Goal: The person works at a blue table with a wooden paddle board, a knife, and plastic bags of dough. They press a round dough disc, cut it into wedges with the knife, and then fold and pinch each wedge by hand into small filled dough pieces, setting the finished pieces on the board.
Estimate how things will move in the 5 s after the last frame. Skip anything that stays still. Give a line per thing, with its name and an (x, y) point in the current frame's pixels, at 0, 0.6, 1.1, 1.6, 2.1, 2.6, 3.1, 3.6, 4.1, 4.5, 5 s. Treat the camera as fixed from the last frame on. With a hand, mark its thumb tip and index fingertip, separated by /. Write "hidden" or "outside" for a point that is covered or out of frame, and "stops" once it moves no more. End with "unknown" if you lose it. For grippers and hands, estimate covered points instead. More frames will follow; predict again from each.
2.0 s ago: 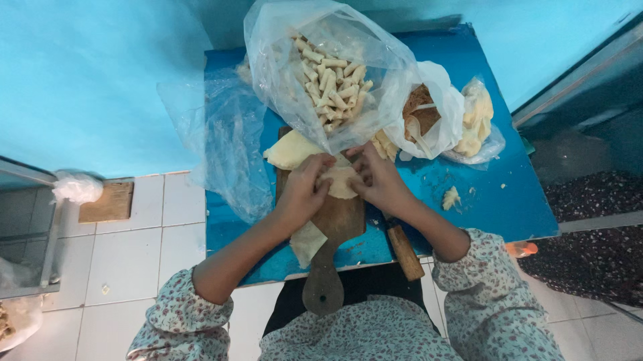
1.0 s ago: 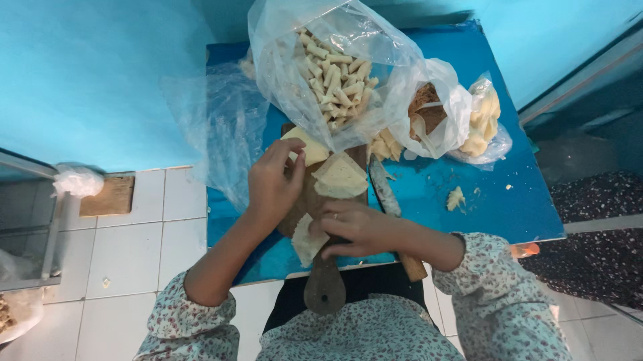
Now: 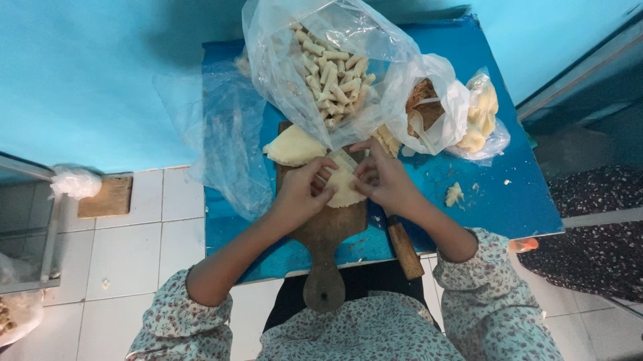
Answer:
thin dough wrapper wedge: (343, 188) (338, 184) (329, 185) stops
thin dough wrapper wedge: hidden hidden hidden (306, 146) (275, 143) (339, 186) (343, 198) (341, 189) (339, 200) hidden hidden
thin dough wrapper wedge with lacy edge: hidden hidden hidden hidden hidden hidden (317, 195) (308, 200) (315, 204) (333, 199) (338, 201)
left hand: (332, 190)/(333, 170) (318, 172)/(316, 164) (303, 160)/(303, 154) (301, 153)/(299, 152) (261, 128)/(267, 134) (324, 189)/(329, 182) (320, 179)/(324, 177) (327, 199)/(320, 203) (325, 208)/(314, 210) (317, 182)/(327, 172) (327, 194)/(324, 168)
right hand: (352, 184)/(353, 151) (351, 188)/(353, 150) (342, 191)/(328, 168) (335, 192)/(324, 174) (326, 193)/(320, 172) (351, 181)/(341, 154) (351, 184)/(357, 158) (349, 190)/(355, 160) (346, 196)/(351, 171) (341, 200)/(345, 172) (346, 189)/(348, 163)

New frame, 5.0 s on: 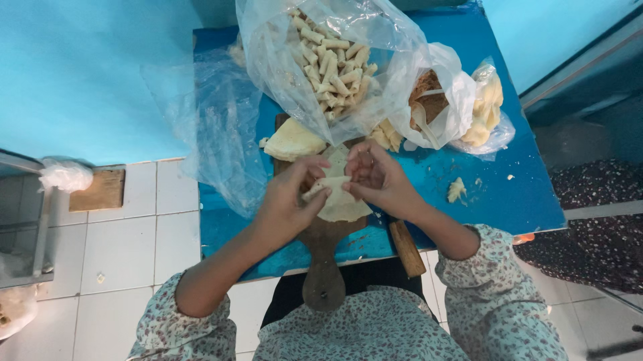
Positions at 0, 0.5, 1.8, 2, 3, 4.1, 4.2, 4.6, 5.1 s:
thin dough wrapper wedge with lacy edge: (339, 200) (341, 200) (344, 219) (344, 219) (344, 219) (344, 219) (344, 219) hidden hidden
thin dough wrapper for a small roll: hidden hidden (307, 139) (307, 139) (304, 145) (344, 195) (343, 198) (340, 216) (342, 217)
left hand: (327, 193)/(324, 166) (337, 199)/(331, 159) (304, 160)/(304, 149) (302, 157)/(301, 152) (300, 142)/(299, 138) (339, 203)/(337, 167) (335, 203)/(337, 170) (327, 230)/(335, 211) (329, 232)/(327, 217)
right hand: (347, 187)/(350, 160) (352, 199)/(347, 159) (343, 194)/(347, 170) (340, 192)/(343, 173) (320, 199)/(316, 170) (355, 193)/(362, 163) (356, 195)/(362, 159) (349, 226)/(345, 190) (352, 216)/(348, 188)

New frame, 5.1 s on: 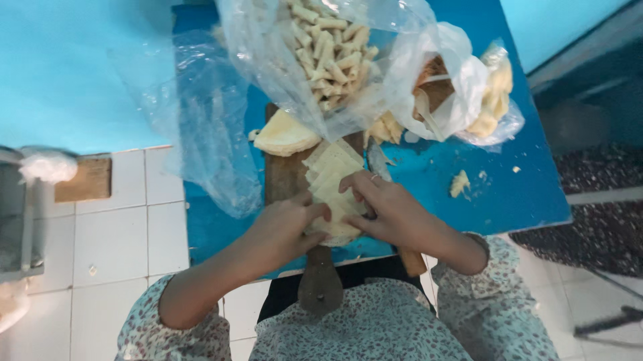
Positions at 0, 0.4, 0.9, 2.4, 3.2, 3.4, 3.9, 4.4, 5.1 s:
left hand: (324, 238)/(323, 222) (322, 202)/(315, 197) (324, 200)/(318, 196) (318, 221)/(313, 192) (318, 221)/(312, 194) (318, 221)/(315, 190) (317, 220)/(319, 184) stops
right hand: (349, 221)/(346, 190) (482, 212)/(470, 187) (485, 213)/(469, 189) (358, 226)/(327, 206) (363, 210)/(334, 189) (364, 200)/(338, 176) (364, 188)/(334, 163) (368, 195)/(328, 178) (369, 189)/(335, 173)

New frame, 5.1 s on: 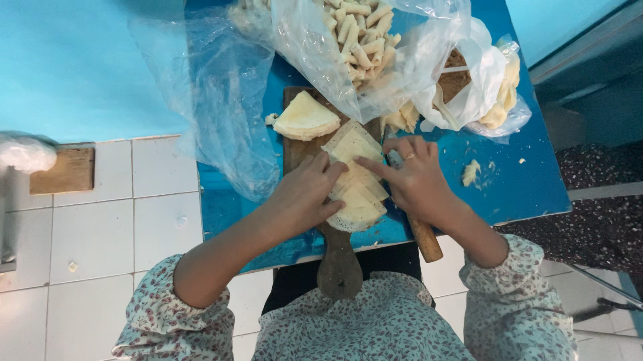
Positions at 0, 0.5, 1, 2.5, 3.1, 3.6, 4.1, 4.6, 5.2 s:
small white plastic spoon: (442, 102) (442, 102) (442, 102) (442, 102) (442, 102) (458, 88) stops
left hand: (340, 208)/(343, 169) (339, 208)/(342, 170) (340, 208)/(341, 169) (341, 205)/(344, 166) (344, 204)/(349, 164) (347, 201)/(353, 164) (348, 202)/(354, 164) (347, 202)/(351, 168) (348, 231)/(330, 219)
right hand: (393, 177)/(360, 158) (392, 168)/(364, 144) (396, 158)/(363, 138) (388, 140)/(365, 118) (455, 102)/(480, 88) (469, 100)/(486, 81) (475, 88)/(493, 71) (480, 86)/(495, 69) (494, 87)/(512, 74)

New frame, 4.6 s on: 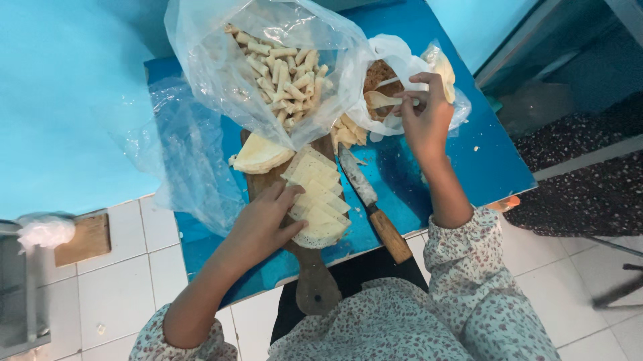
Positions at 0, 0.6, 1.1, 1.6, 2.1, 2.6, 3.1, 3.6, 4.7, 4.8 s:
small white plastic spoon: (387, 100) (391, 95) (381, 169) (341, 226) (345, 228) (381, 107) stops
left hand: (303, 225)/(300, 194) (310, 252)/(290, 244) (308, 250)/(298, 250) (309, 241)/(296, 229) (312, 241)/(301, 229) (316, 243)/(312, 237) (309, 243)/(303, 236) (303, 243)/(296, 234) (300, 241)/(293, 229) (300, 241)/(293, 229)
right hand: (406, 95)/(413, 79) (420, 93)/(430, 79) (415, 165)/(424, 148) (369, 229)/(373, 222) (373, 251)/(365, 251) (412, 125)/(425, 101) (339, 242)/(351, 224) (329, 239)/(349, 219) (324, 238)/(352, 209) (322, 242)/(348, 210)

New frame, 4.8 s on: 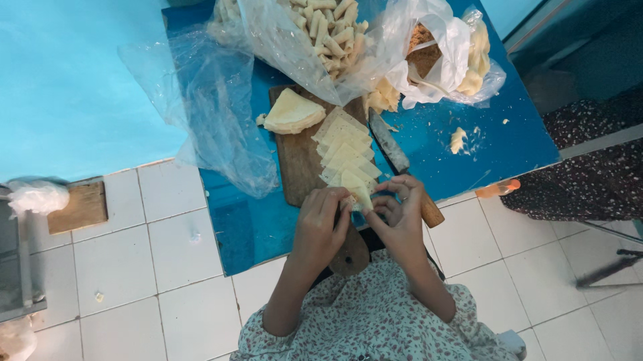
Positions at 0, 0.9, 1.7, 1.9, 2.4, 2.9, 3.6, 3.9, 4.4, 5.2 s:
thin dough wrapper for a small roll: (359, 192) (357, 187) (360, 187) (362, 185) (363, 185) (362, 182) (361, 177) (362, 176) (356, 167) (362, 163)
left hand: (349, 207)/(345, 194) (353, 203)/(351, 188) (360, 214)/(359, 197) (359, 203)/(360, 194) (359, 189)/(356, 185) (356, 194)/(355, 186) (355, 180)/(356, 174) (357, 184)/(357, 177) (352, 178)/(347, 146) (350, 188)/(359, 166)
right hand: (365, 210)/(395, 179) (358, 201)/(377, 185) (370, 199)/(378, 180) (370, 206)/(377, 188) (372, 191)/(375, 167) (367, 188)/(371, 166) (372, 184)/(374, 164) (372, 181)/(375, 162) (374, 182)/(368, 162) (372, 169)/(382, 128)

